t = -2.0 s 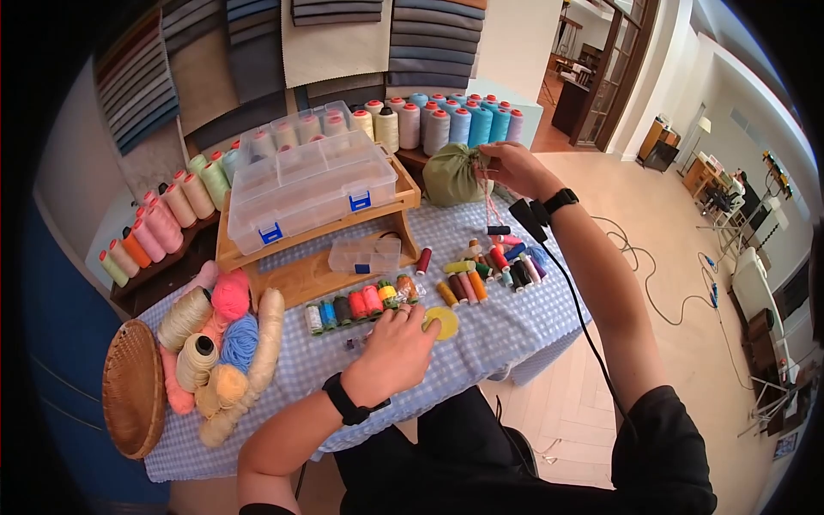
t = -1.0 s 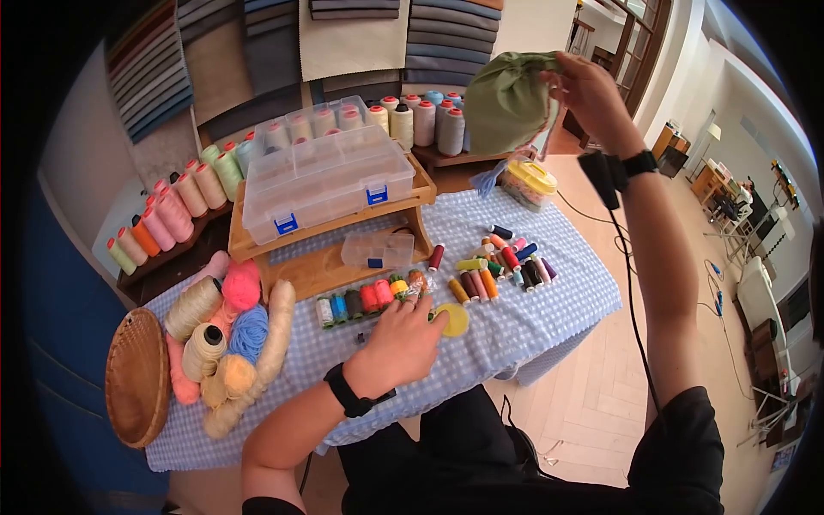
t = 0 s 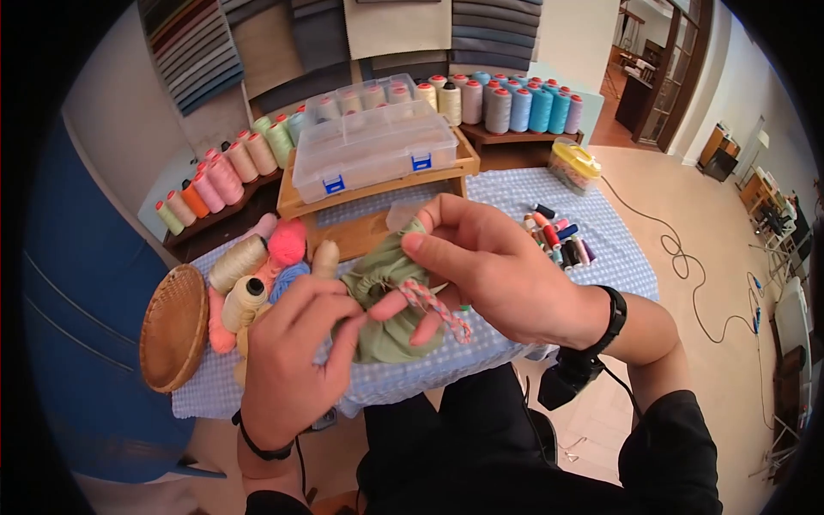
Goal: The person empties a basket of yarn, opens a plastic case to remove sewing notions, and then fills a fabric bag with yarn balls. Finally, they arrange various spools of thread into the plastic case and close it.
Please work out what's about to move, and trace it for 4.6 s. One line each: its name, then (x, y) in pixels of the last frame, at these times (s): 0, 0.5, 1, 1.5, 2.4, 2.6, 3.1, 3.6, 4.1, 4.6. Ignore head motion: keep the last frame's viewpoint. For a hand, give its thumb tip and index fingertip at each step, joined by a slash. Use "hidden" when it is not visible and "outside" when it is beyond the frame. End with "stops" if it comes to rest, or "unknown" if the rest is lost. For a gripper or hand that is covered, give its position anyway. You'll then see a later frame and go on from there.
green drawstring fabric bag: (390, 296) (345, 325) (353, 339) (340, 316) (325, 318) (349, 302) (385, 297) (369, 314) (372, 310) (365, 300)
left hand: (352, 320)/(348, 312) (302, 318)/(306, 295) (331, 318)/(318, 314) (312, 279)/(300, 293) (300, 238)/(290, 237) (283, 249)/(272, 238) (339, 299)/(344, 289) (323, 308)/(322, 296) (316, 289)/(310, 281) (305, 288)/(302, 275)
right hand: (407, 233)/(409, 249) (343, 262)/(346, 259) (355, 302)/(356, 295) (366, 277)/(362, 253) (357, 329)/(354, 292) (394, 286)/(382, 254) (399, 247)/(382, 235) (420, 317)/(410, 288) (410, 263)/(405, 259) (415, 270)/(407, 251)

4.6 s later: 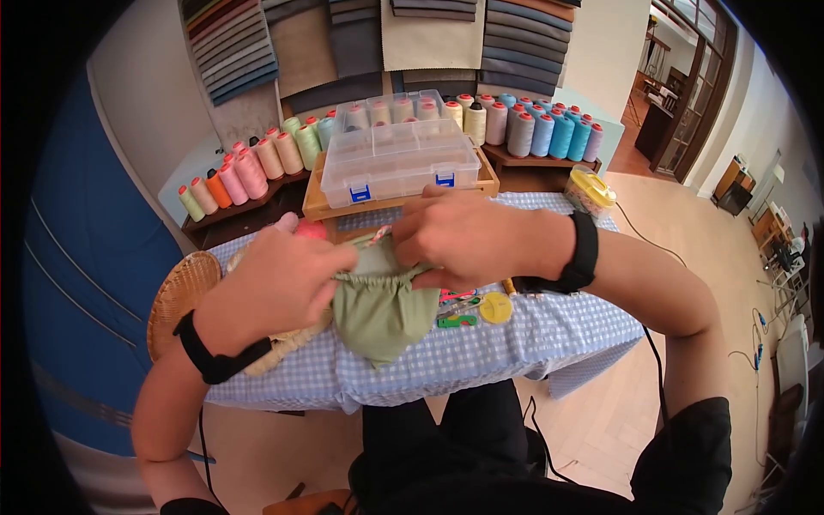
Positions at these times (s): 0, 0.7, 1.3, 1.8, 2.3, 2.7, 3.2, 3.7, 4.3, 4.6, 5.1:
green drawstring fabric bag: (382, 306) (381, 308) (378, 296) (352, 290) (370, 284) (343, 241) (434, 185) (595, 202) (559, 228) (555, 215) (545, 195)
peach yarn ball: hidden hidden (397, 269) (390, 296) hidden hidden hidden hidden hidden hidden hidden
left hand: (327, 289)/(326, 277) (328, 296)/(322, 289) (310, 296)/(317, 282) (314, 339)/(315, 328) (290, 284)/(295, 272) (247, 198)/(247, 193) (377, 245)/(364, 161) (607, 242)/(598, 230) (554, 214)/(567, 223) (540, 204)/(557, 212) (527, 186)/(549, 198)
right hand: (431, 283)/(426, 264) (434, 289)/(427, 267) (449, 277)/(433, 261) (450, 335)/(433, 317) (426, 264)/(428, 245) (338, 146)/(374, 146) outside/(408, 11) (584, 92)/(576, 113) (528, 184)/(522, 184) (551, 174)/(547, 185) (581, 189)/(580, 185)

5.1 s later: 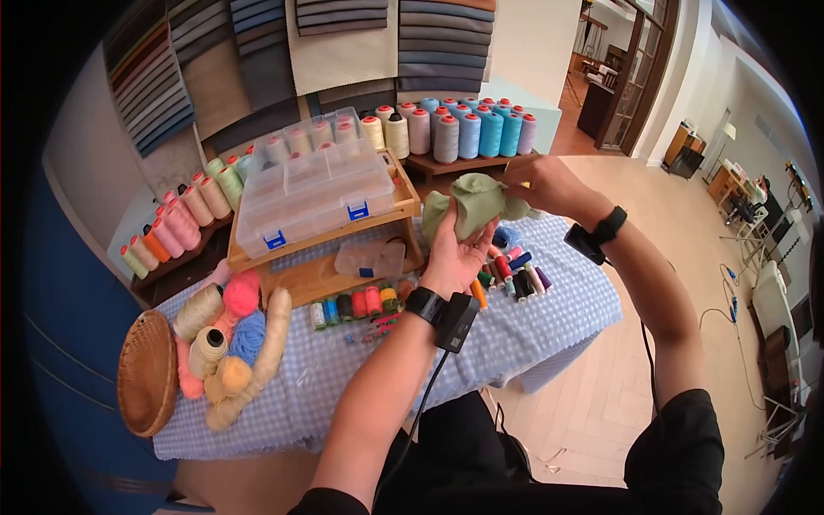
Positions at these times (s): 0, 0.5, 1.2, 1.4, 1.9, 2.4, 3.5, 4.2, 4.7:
green drawstring fabric bag: (474, 203) (474, 186) (462, 175) (463, 180) (464, 168) (460, 185) (460, 176) (437, 184) (461, 183)
left hand: (453, 197)/(479, 205) (461, 156)/(451, 122) (422, 126)/(412, 126) (426, 127)/(414, 128) (424, 126)/(411, 126) (458, 136)/(445, 124) (465, 142)/(447, 133) (437, 144)/(437, 139) (466, 147)/(466, 136)
right hand: (512, 191)/(510, 186) (491, 133)/(487, 126) (490, 113)/(484, 109) (487, 122)/(482, 117) (486, 101)/(487, 99) (456, 94)/(456, 95) (493, 174)/(471, 179) (464, 210)/(465, 199) (464, 200)/(454, 188)

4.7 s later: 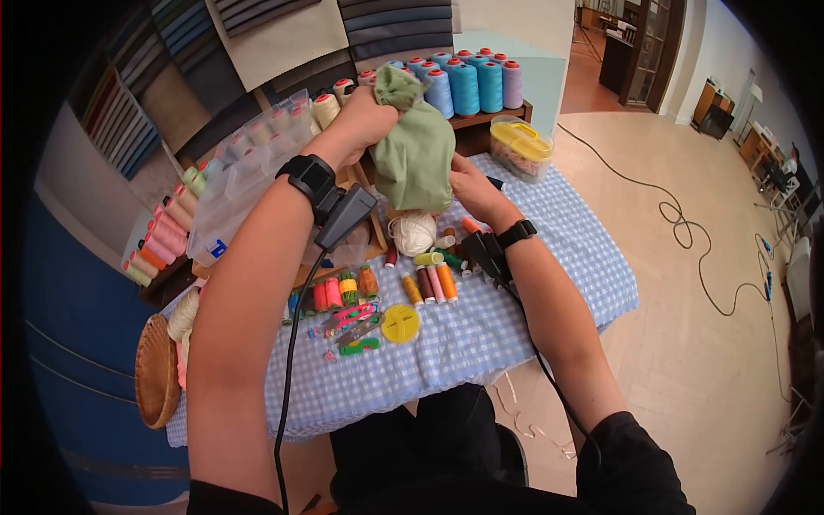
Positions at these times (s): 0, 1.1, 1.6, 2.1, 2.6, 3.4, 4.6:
green drawstring fabric bag: (416, 152) (436, 155) (431, 172) (416, 137) (406, 140) (393, 141) (379, 144)
peach yarn ball: hidden (420, 208) (428, 203) (436, 199) stops
blue yarn ball: hidden hidden hidden (468, 155) (454, 164) (446, 168) (440, 171)
light pink yarn ball: hidden hidden hidden hidden hidden (418, 173) (400, 173)
left hand: (408, 109)/(411, 96) (396, 111)/(402, 104) (427, 133)/(415, 133) (408, 104)/(391, 104) (379, 97)/(389, 108) (368, 92)/(373, 108) (388, 122)/(380, 124)
right hand: (423, 172)/(417, 157) (474, 134)/(444, 133) (465, 158)/(438, 139) (455, 148)/(463, 136) (461, 141)/(441, 144) (425, 166)/(438, 150) (415, 180)/(427, 157)

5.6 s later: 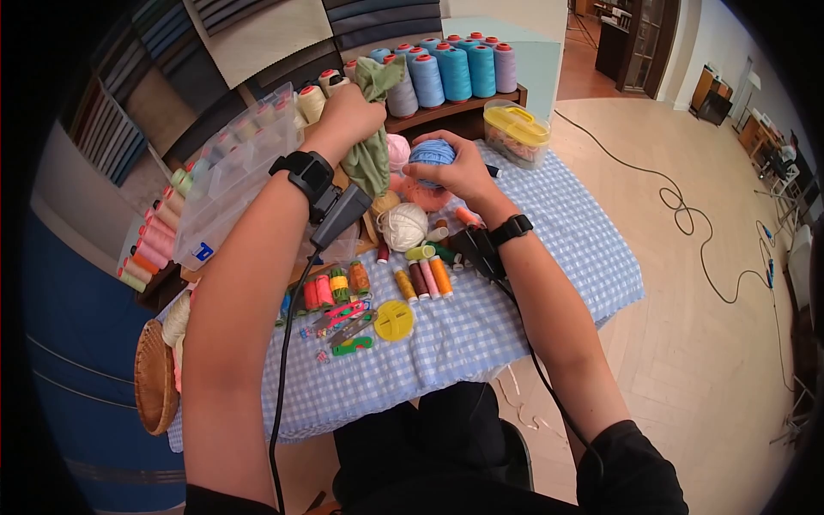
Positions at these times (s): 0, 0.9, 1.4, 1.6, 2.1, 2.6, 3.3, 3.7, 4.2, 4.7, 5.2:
green drawstring fabric bag: (369, 144) (349, 67) (342, 82) (341, 83) (441, 126) (458, 146) stops
blue yarn ball: (431, 160) (377, 172) (378, 184) stops
left hand: (377, 106)/(365, 106) (339, 11)/(330, 20) (335, 31)/(334, 36) (329, 41)/(329, 39) (388, 156)/(348, 42) (253, 321)/(248, 317) (279, 342)/(251, 346) (275, 356)/(244, 348) (259, 312)/(237, 330) (267, 306)/(242, 322) (264, 298)/(240, 320)
right hand: (406, 172)/(415, 148) (388, 177)/(405, 142) (437, 124)/(415, 129) (446, 98)/(400, 121) (351, 65)/(348, 65) (444, 118)/(454, 120) (345, 340)/(332, 322) (323, 327)/(320, 314) (352, 199)/(383, 210) (365, 199)/(376, 195) (350, 222)/(350, 207)

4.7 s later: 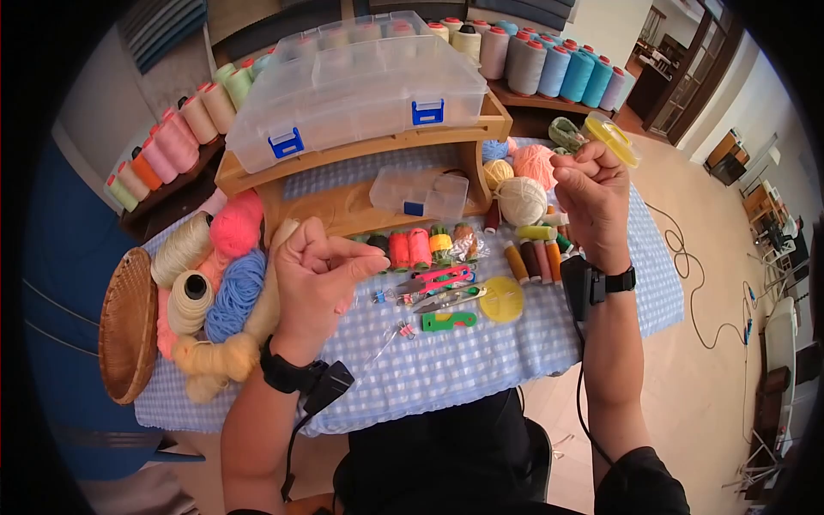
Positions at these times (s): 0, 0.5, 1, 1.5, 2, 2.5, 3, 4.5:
small clear plastic box with one blue latch: (418, 193) (418, 193) (418, 193) (415, 193) (411, 206) (403, 244) (429, 276) (391, 253)
left hand: (372, 250)/(321, 266) (365, 238)/(313, 264) (356, 230)/(328, 272) (349, 237)/(331, 273) (369, 245)/(340, 209) (378, 253)/(361, 199) (414, 308)/(387, 196) (351, 234)/(355, 199)
right hand: (563, 161)/(577, 162) (504, 177)/(506, 161) (464, 223)/(469, 194) (450, 225)/(458, 181) (457, 224)/(461, 182) (426, 268)/(430, 223) (457, 207)/(460, 226) (475, 303)/(471, 285)

